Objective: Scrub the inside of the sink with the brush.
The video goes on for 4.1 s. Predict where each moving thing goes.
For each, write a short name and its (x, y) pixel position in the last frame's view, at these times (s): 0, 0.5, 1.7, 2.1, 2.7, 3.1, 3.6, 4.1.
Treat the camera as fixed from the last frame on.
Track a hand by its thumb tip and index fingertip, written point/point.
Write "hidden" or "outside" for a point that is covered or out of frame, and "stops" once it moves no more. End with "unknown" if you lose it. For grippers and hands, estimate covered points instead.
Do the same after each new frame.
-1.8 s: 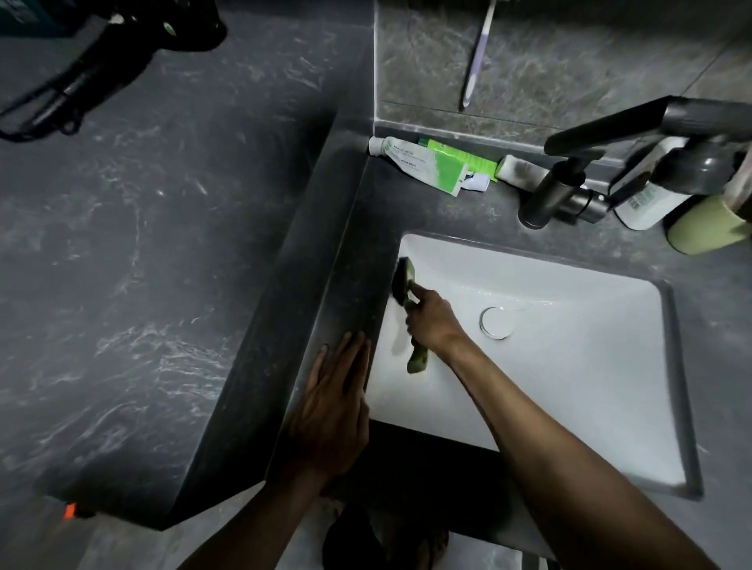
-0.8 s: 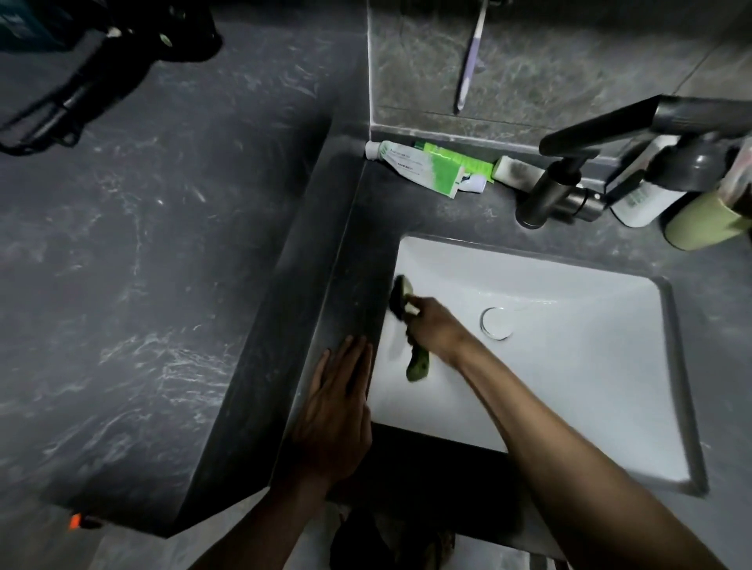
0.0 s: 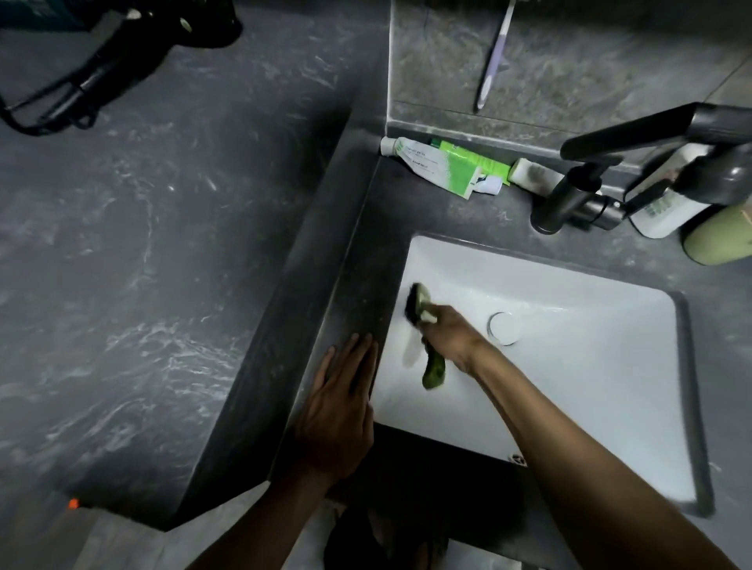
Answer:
green scrub brush: (428, 331) (434, 338) (458, 372) (460, 391) (501, 346) (505, 339) (543, 389) (437, 401)
right hand: (422, 321)/(420, 315) (433, 333)/(429, 331) (456, 369)/(452, 359) (458, 384)/(453, 374) (502, 345)/(492, 325) (499, 336)/(496, 314) (553, 396)/(560, 408) (437, 397)/(451, 406)

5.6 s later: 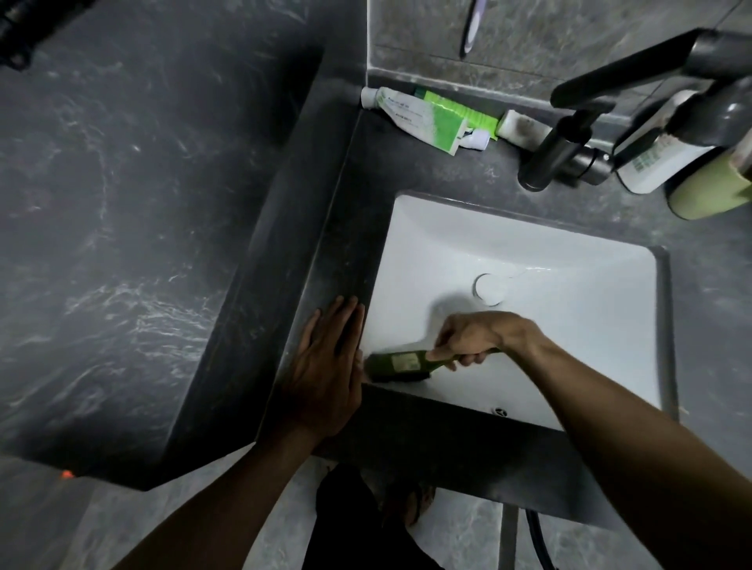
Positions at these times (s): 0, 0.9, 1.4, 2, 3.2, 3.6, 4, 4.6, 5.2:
green scrub brush: (430, 360) (450, 375) (459, 378) (424, 372) (526, 374) (482, 370) (485, 363) (541, 349) (562, 351)
left hand: (357, 349)/(356, 306) (360, 347)/(357, 306) (359, 348)/(356, 306) (360, 349)/(355, 308) (429, 363)/(424, 329) (419, 373)/(418, 355) (422, 373)/(423, 357) (425, 368)/(426, 360) (423, 377)/(426, 365)
right hand: (431, 358)/(459, 370) (445, 372)/(478, 385) (454, 379)/(490, 392) (423, 373)/(456, 383) (535, 376)/(554, 387) (490, 366)/(506, 374) (497, 359)/(503, 364) (543, 351)/(557, 371) (561, 351)/(576, 373)

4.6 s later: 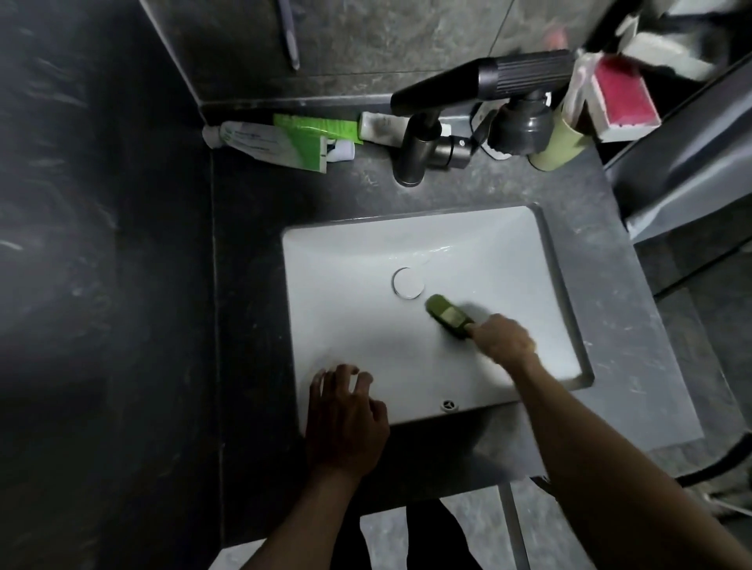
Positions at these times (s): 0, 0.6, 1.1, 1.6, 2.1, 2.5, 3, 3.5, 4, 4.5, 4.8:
green scrub brush: (466, 328) (482, 325) (449, 325) (390, 336) (467, 316) (469, 317) (476, 318) (469, 316) (451, 286) (402, 325) (459, 290)
round white drain stopper: (409, 282) (409, 282) (409, 282) (409, 282) (409, 282) (416, 282) (418, 286) (400, 277) (357, 280) (351, 283) (347, 278)
left hand: (367, 399)/(368, 384) (369, 404)/(369, 389) (370, 399)/(370, 388) (371, 402)/(370, 389) (400, 307)/(397, 274) (406, 291)/(422, 269) (424, 291)/(425, 272) (403, 280)/(397, 268) (375, 290)/(362, 274) (360, 295)/(357, 267) (351, 295)/(350, 267)
right hand: (468, 331)/(485, 341) (482, 325)/(499, 342) (449, 324)/(464, 334) (397, 334)/(408, 337) (468, 310)/(483, 318) (470, 305)/(486, 315) (478, 306)/(492, 319) (471, 312)/(474, 291) (469, 298)/(457, 280) (422, 333)/(395, 306) (475, 297)/(464, 276)

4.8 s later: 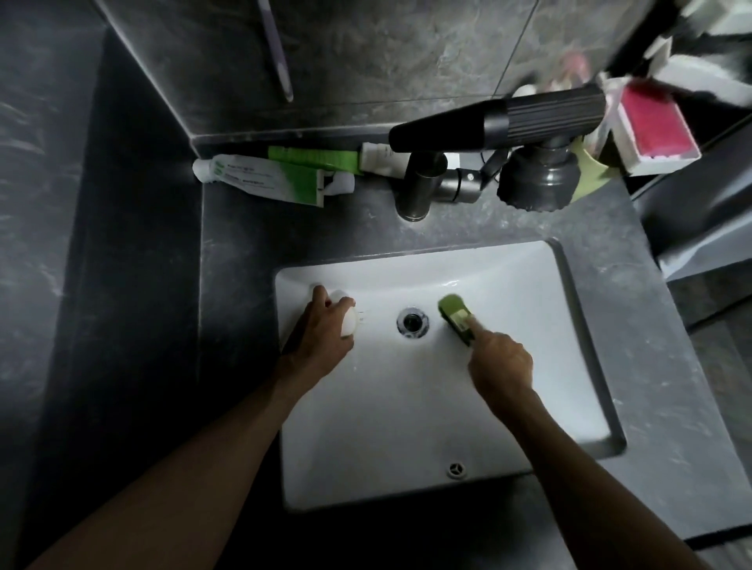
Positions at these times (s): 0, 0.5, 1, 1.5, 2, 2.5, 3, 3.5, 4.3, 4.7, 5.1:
green scrub brush: (469, 333) (466, 338) (425, 377) (462, 372) (421, 379) (477, 377) (476, 376) (472, 379) (465, 439) (434, 463) (521, 430)
round white drain stopper: (347, 317) (352, 317) (360, 317) (384, 318) (379, 310) (400, 315) (421, 321) (413, 321) stops
left hand: (350, 337)/(349, 306) (356, 336)/(351, 303) (365, 339)/(358, 301) (384, 338)/(383, 306) (377, 330)/(378, 297) (395, 334)/(394, 302) (418, 324)/(422, 299) (391, 336)/(402, 318) (377, 438)/(380, 425) (367, 447)/(379, 431) (358, 448)/(377, 431)
right hand: (487, 342)/(475, 317) (488, 352)/(475, 334) (443, 393)/(424, 365) (477, 384)/(464, 348) (446, 388)/(424, 367) (492, 387)/(478, 350) (489, 384)/(478, 352) (482, 385)/(470, 355) (472, 438)/(447, 431) (443, 469)/(416, 461) (535, 423)/(501, 426)

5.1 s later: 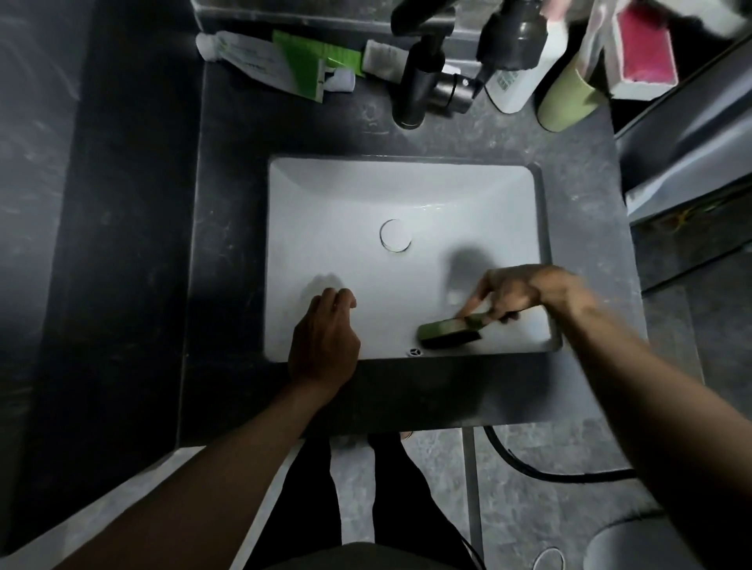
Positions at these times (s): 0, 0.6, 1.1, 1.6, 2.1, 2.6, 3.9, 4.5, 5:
green scrub brush: (476, 322) (417, 338) (453, 334) (479, 323) (498, 317) (523, 330) (459, 342) (481, 332) (456, 312)
left hand: (332, 319)/(350, 309) (337, 320)/(352, 308) (333, 322)/(350, 310) (333, 319)/(350, 310) (331, 318)/(347, 308) (333, 320)/(349, 308) (355, 300)/(350, 333) (368, 315)/(356, 315) (466, 297)/(464, 311)
right hand: (488, 316)/(459, 318) (435, 337)/(406, 334) (470, 329)/(442, 327) (491, 321)/(467, 315) (515, 317)/(495, 317) (548, 321)/(516, 321) (477, 344)/(450, 336) (490, 334)/(492, 318) (467, 328)/(459, 314)

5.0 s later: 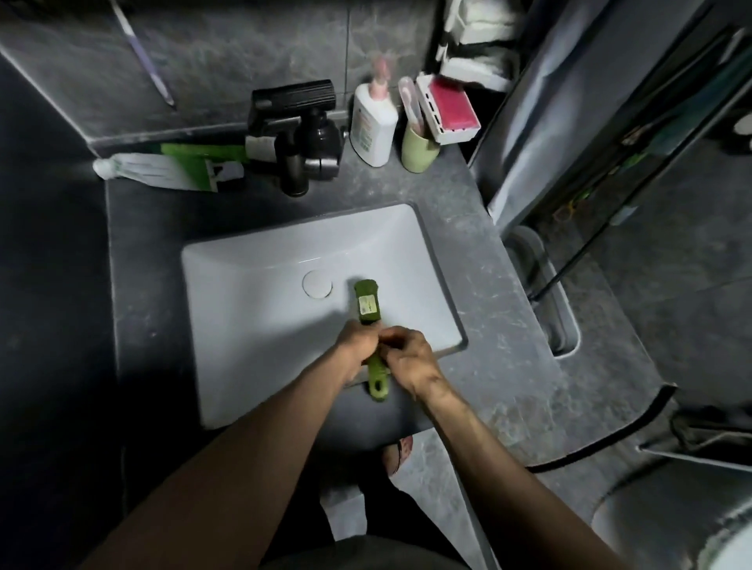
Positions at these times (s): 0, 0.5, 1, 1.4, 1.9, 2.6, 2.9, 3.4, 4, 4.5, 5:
green scrub brush: (372, 338) (367, 348) (396, 329) (362, 332) (398, 335) (375, 320) (388, 324) (371, 315) (399, 333) (360, 346) (309, 352)
left hand: (379, 323)/(382, 335) (372, 346)/(368, 355) (410, 324)/(394, 331) (374, 328)/(355, 337) (407, 337)/(385, 342) (393, 320)/(368, 323) (400, 326)/(382, 326) (385, 314)/(362, 317) (417, 332)/(385, 338) (374, 336)/(358, 335) (328, 345)/(290, 361)
right hand: (380, 350)/(372, 339) (471, 333)/(473, 289) stops

